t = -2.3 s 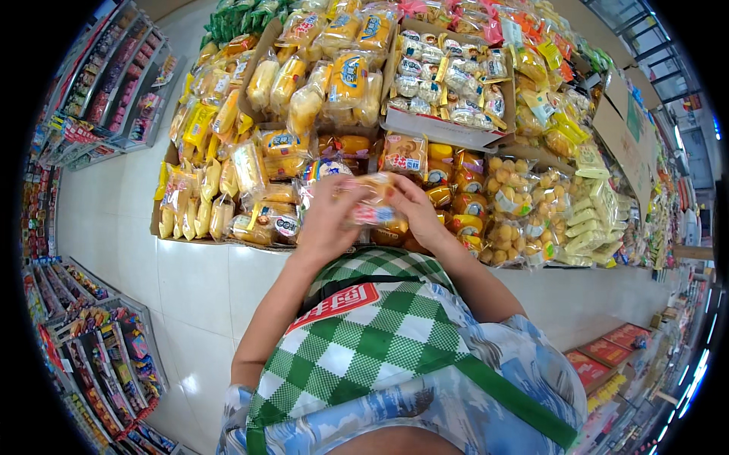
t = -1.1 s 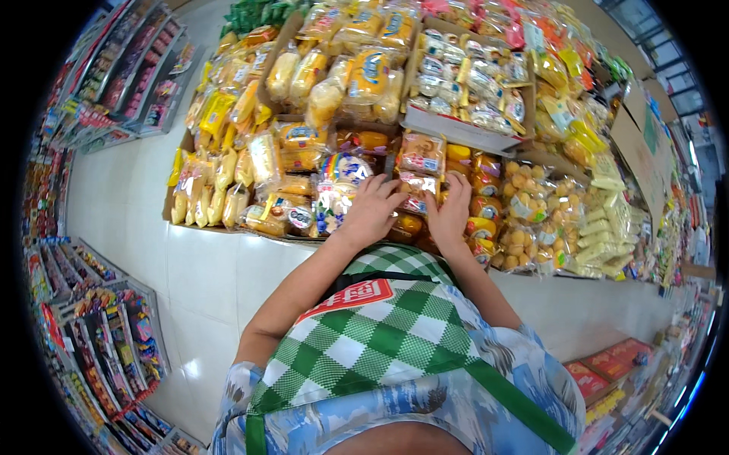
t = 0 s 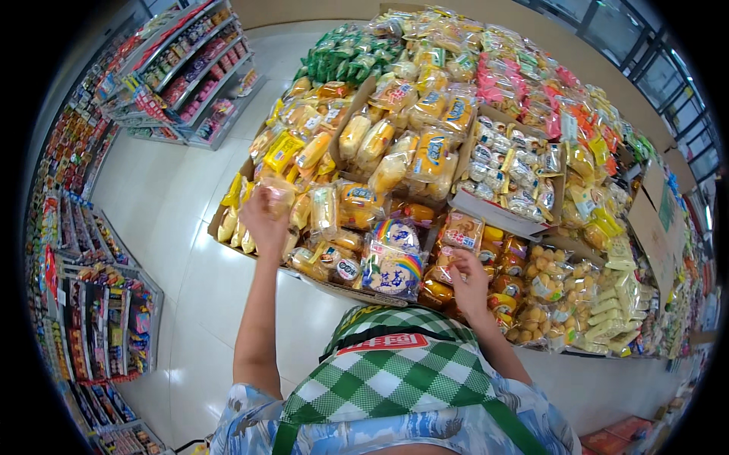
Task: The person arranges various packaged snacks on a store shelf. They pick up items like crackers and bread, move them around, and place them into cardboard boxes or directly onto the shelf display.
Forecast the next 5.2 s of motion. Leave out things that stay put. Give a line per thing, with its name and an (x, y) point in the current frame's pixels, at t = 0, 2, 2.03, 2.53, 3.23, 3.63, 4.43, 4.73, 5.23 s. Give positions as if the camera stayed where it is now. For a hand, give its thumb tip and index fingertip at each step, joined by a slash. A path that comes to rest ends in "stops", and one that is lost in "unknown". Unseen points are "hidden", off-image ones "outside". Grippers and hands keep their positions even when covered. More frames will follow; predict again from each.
square cake pack with red label: (275, 196) (499, 246) stops
square cake pack with red label: (393, 93) (393, 93) (395, 91) (477, 78) (490, 279) stops
yellow pastry pack with white cartoon figure: hidden hidden hidden (394, 90) (394, 90) (394, 90) (394, 89) (401, 59) (463, 223)
left hand: (285, 205)/(266, 190) (467, 275)/(475, 249) (467, 275)/(475, 249) (467, 275)/(474, 248) (461, 272)/(468, 248) (464, 277)/(471, 252) (467, 283)/(475, 259) (468, 283)/(477, 256) (436, 206)/(463, 215)
right hand: (452, 269)/(457, 252) (407, 107)/(412, 78) (403, 105)/(409, 75) (466, 100)/(490, 69) (475, 283)/(511, 273) (483, 260)/(508, 235) (389, 90)/(388, 93) (414, 77)/(408, 72) (485, 242)/(477, 241)

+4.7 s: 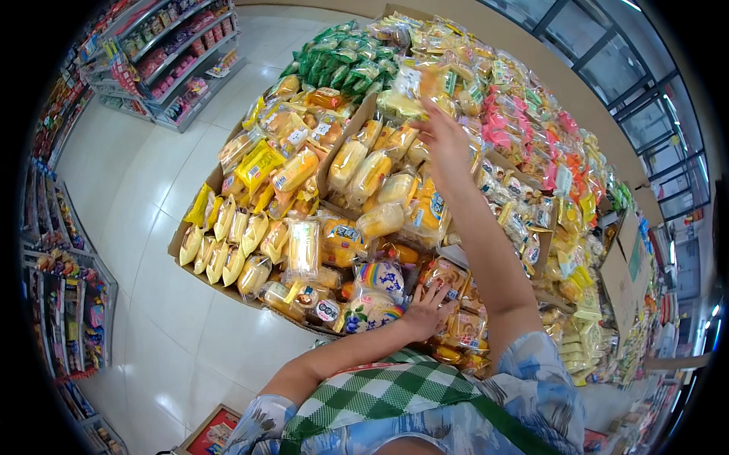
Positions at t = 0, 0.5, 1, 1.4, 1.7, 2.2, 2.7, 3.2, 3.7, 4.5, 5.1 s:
yellow pastry pack with white cartoon figure: (419, 86) (452, 277) (375, 266) (387, 314) (394, 321) (385, 319) (344, 278) (262, 205) (276, 196) stops
square cake pack with red label: hidden hidden hidden hidden hidden hidden hidden hidden (348, 271) (349, 290) (350, 305)
left hand: (443, 324)/(455, 299) (429, 263)/(453, 269) (369, 259)/(375, 255) (380, 297)/(378, 278) (268, 198)/(259, 176) (247, 188)/(241, 164) (221, 180)/(224, 177) (234, 226)/(231, 224) (250, 199)/(255, 172) (237, 171)/(240, 169) (269, 181)/(251, 167)
right hand: (433, 114)/(424, 103) (474, 301)/(464, 298) (409, 326)/(403, 317) (398, 323)/(398, 307) (403, 331)/(404, 316) (392, 328)/(395, 311) (349, 285)/(351, 265) (287, 227)/(304, 196) (354, 281)/(346, 261) unknown

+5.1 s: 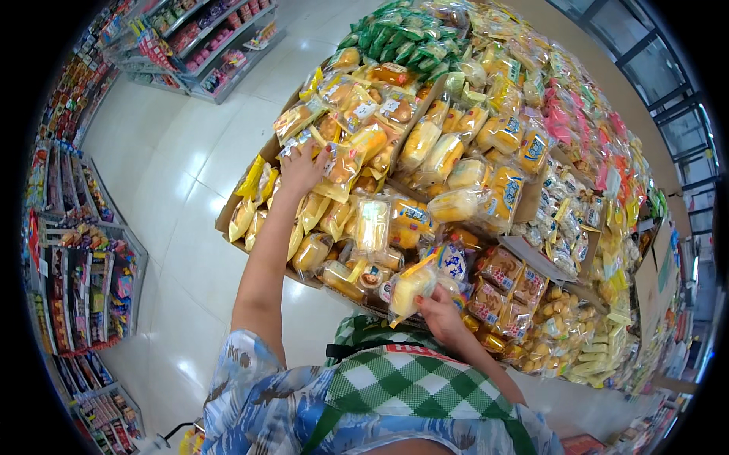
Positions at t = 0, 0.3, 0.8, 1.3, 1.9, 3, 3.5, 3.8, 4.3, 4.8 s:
yellow pastry pack with white cartoon figure: (341, 168) (337, 161) (329, 149) (320, 158) stops
square cake pack with red label: (413, 288) (416, 292) (441, 302) (480, 336) (499, 360) (499, 351) (539, 350) (535, 336) stops
left hand: (332, 155)/(311, 139) (345, 178)/(332, 138) (348, 171)/(326, 134) (454, 310)/(459, 287) (472, 336)/(478, 309) (463, 349)/(481, 332) (467, 355)/(487, 340) (462, 355)/(483, 340) (463, 355)/(482, 342) (443, 340)/(454, 334)
right hand: (416, 298)/(414, 279) (416, 301)/(415, 281) (435, 310)/(439, 283) (475, 321)/(487, 317) (490, 358)/(488, 346) (488, 350)/(488, 346) (546, 329)/(548, 325) (536, 307)/(537, 298) (520, 333)/(531, 312) (519, 324)/(530, 306)

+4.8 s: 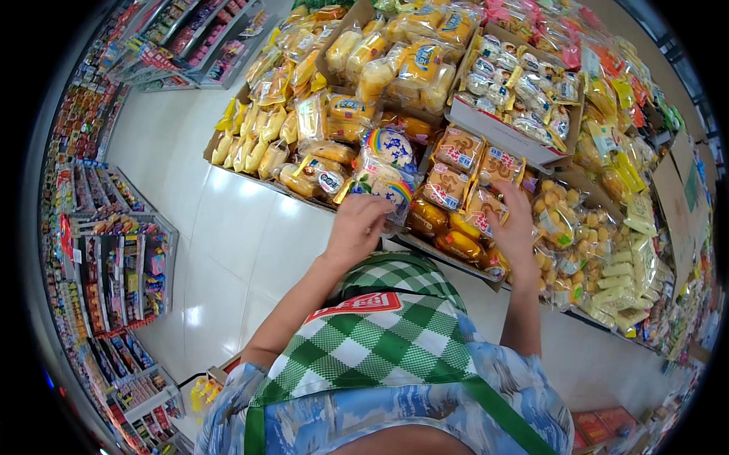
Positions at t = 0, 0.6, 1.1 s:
small snack pack with round white label: (329, 181) (332, 180) (460, 64)
left hand: (382, 218)/(390, 208) (331, 221)/(336, 210) (307, 210)/(314, 204)
right hand: (491, 212)/(497, 185) (335, 188)/(330, 170) (472, 87)/(462, 51)

